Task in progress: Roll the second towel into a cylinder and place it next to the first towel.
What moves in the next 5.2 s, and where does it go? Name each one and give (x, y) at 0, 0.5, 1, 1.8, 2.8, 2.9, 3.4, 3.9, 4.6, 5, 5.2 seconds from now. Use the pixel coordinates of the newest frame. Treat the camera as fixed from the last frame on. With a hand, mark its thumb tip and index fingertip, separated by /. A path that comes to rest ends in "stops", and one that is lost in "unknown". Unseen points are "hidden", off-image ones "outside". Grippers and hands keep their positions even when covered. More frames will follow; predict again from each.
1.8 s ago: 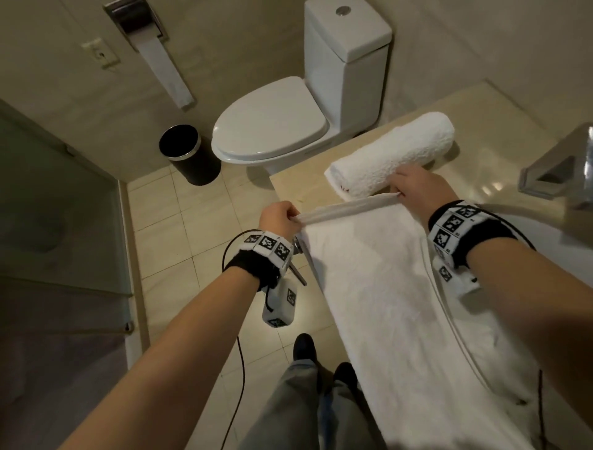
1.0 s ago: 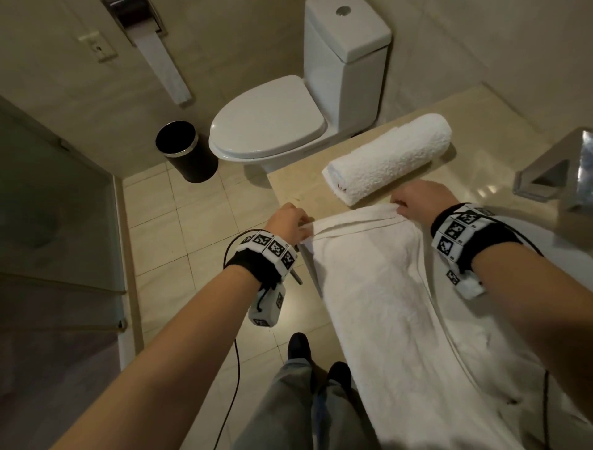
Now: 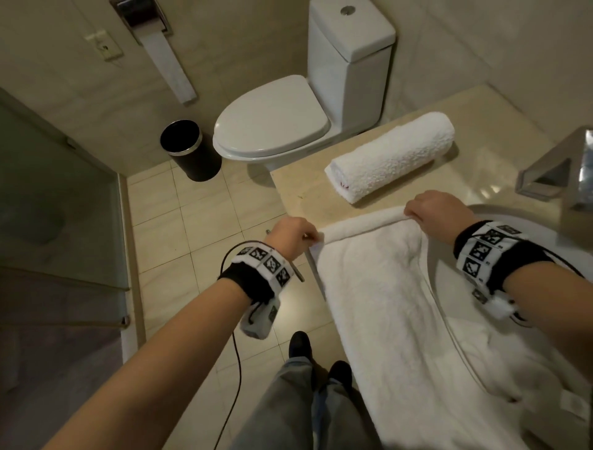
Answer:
white towel: (394, 320) (389, 321) (380, 317) (383, 318) (395, 337) (396, 338) (383, 324) (377, 319) (377, 308) (385, 308) (383, 306)
left hand: (313, 238)/(319, 234) (313, 249)/(306, 237) (305, 231)/(299, 225) (305, 242)/(304, 227) (311, 260)/(309, 242) (313, 260)/(310, 240) (301, 242)/(297, 227) (298, 242)/(291, 228) (295, 239)/(287, 229) (306, 265)/(303, 247) (305, 241)/(301, 238)
right hand: (424, 217)/(418, 217) (404, 212)/(402, 209) (412, 218)/(408, 221) (395, 209)/(391, 207) (400, 220)/(389, 213) (398, 223)/(388, 218) (386, 214)/(380, 205) (399, 230)/(385, 220) (388, 203)/(385, 199) (409, 220)/(395, 218) (421, 210)/(409, 196)

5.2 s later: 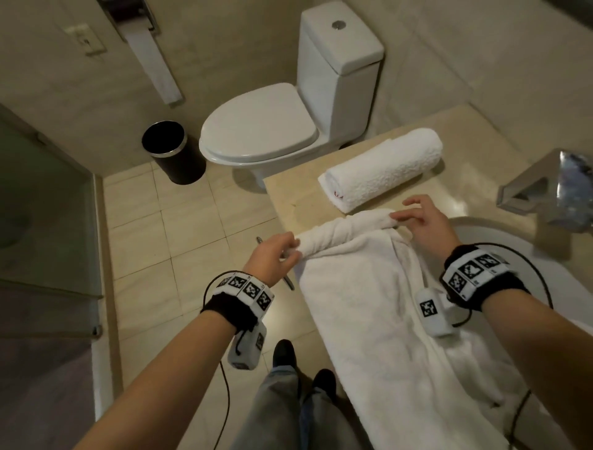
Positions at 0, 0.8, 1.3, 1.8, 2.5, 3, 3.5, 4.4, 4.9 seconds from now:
white towel: (375, 315) (371, 311) (380, 322) (388, 346) (391, 370) (396, 382) (408, 389) (389, 344) (366, 317)
left hand: (299, 250)/(294, 247) (305, 237)/(297, 232) (306, 233)/(305, 218) (380, 265)/(400, 246) (389, 298)/(399, 287) (400, 281)/(402, 275) (426, 275)/(417, 260) (322, 225)/(314, 203) (312, 253)/(304, 228)
right hand: (411, 221)/(400, 208) (395, 229)/(395, 240) (404, 241)/(408, 244) (502, 402)/(493, 399) outside outside outside (448, 314)/(447, 304) (391, 229)/(398, 228)

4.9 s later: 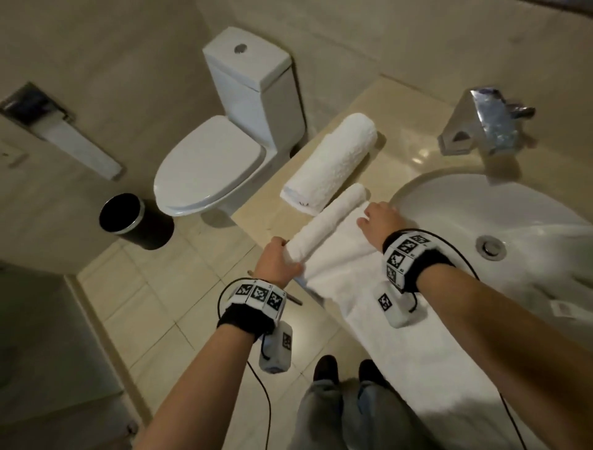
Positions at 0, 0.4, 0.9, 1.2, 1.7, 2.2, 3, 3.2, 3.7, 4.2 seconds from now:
white towel: (375, 302) (375, 289) (374, 280) (379, 278) (381, 282) (387, 294) (381, 291) (366, 287) stops
left hand: (303, 265)/(287, 246) (282, 261)/(282, 257) (275, 238)/(277, 237) (305, 245)/(288, 234) (301, 247)/(295, 221) (301, 266)/(303, 247) (293, 263)/(288, 257) (272, 257)/(269, 246) (282, 265)/(284, 268) (286, 267)/(274, 254)
right hand: (362, 213)/(368, 209) (371, 200)/(376, 197) (367, 192)/(368, 180) (368, 193)/(363, 179) (366, 195)/(351, 176) (407, 211)/(389, 207) (356, 201)/(349, 194) (349, 196)/(343, 190) (365, 208)/(367, 211) (347, 205)/(336, 197)

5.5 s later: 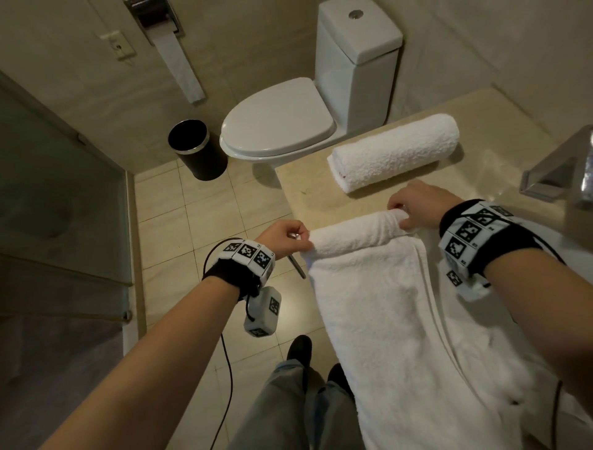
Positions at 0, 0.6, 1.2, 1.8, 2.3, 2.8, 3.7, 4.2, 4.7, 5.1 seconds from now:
white towel: (382, 311) (379, 302) (378, 304) (376, 305) (384, 327) (384, 333) (378, 301) (377, 304) (377, 310) (377, 311)
left hand: (310, 247)/(305, 242) (312, 235)/(311, 215) (311, 243)/(312, 234) (313, 248)/(308, 233) (318, 275)/(312, 253) (319, 279)/(313, 263) (313, 238)/(308, 213) (316, 259)/(309, 237) (309, 258)/(311, 244) (308, 270)/(319, 239)
right hand: (400, 224)/(391, 211) (405, 215)/(398, 204) (418, 213)/(405, 210) (408, 227)/(395, 213) (425, 268)/(416, 249) (421, 263)/(421, 258) (389, 224)/(387, 206) (417, 253)/(400, 231) (414, 226)/(403, 219) (412, 252)/(404, 231)

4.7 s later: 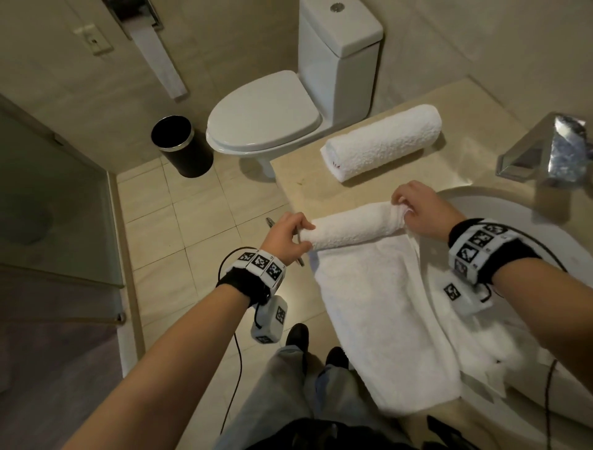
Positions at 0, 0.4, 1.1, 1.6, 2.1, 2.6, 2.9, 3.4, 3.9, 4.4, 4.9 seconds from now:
white towel: (375, 288) (375, 289) (381, 304) (385, 315) (372, 286) (357, 263) (356, 259) (359, 246) (360, 231) (363, 234) (365, 239)
left hand: (310, 245)/(312, 231) (310, 255)/(318, 226) (325, 264)/(322, 250) (325, 280)/(330, 274) (317, 281)/(311, 250) (305, 271)/(292, 230) (307, 244)/(298, 231) (313, 241)/(305, 240) (325, 203)/(324, 180) (320, 225)/(313, 204) (317, 229)/(314, 206)
right hand: (405, 209)/(394, 203) (404, 233)/(395, 214) (428, 260)/(407, 241) (389, 272)/(386, 243) (376, 261)/(364, 228) (369, 237)/(346, 209) (359, 239)/(359, 214) (369, 223)/(362, 198) (375, 209)/(360, 177) (408, 241)/(369, 202) (407, 237)/(372, 212)

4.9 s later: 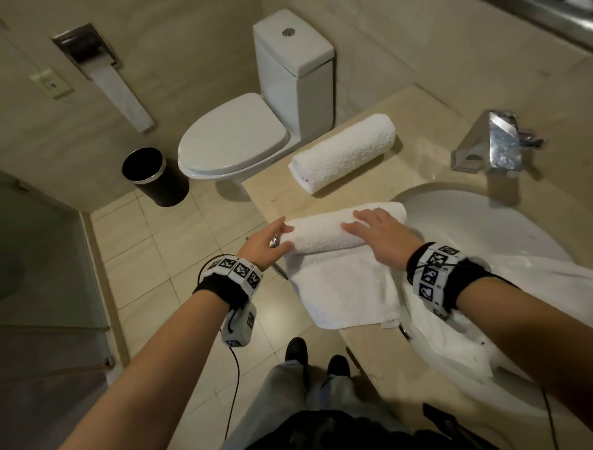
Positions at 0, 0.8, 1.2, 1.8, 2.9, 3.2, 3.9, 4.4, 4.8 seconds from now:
white towel: (341, 246) (341, 261) (344, 268) (347, 273) (338, 298) (337, 291) (347, 275) (349, 265) (341, 275)
left hand: (294, 243)/(289, 221) (296, 267)/(291, 245) (294, 281)/(293, 250) (297, 271)/(295, 246) (295, 308)/(294, 277) (293, 296)/(283, 275) (298, 280)/(300, 286) (304, 284)/(301, 291) (301, 304)/(297, 291)
right hand: (379, 238)/(344, 219) (386, 251)/(376, 232) (414, 305)/(380, 248) (369, 253)/(358, 248) (370, 318)/(362, 279) (364, 316)/(361, 274) (373, 293)/(369, 271) (368, 284)/(379, 258) (368, 295)/(372, 253)

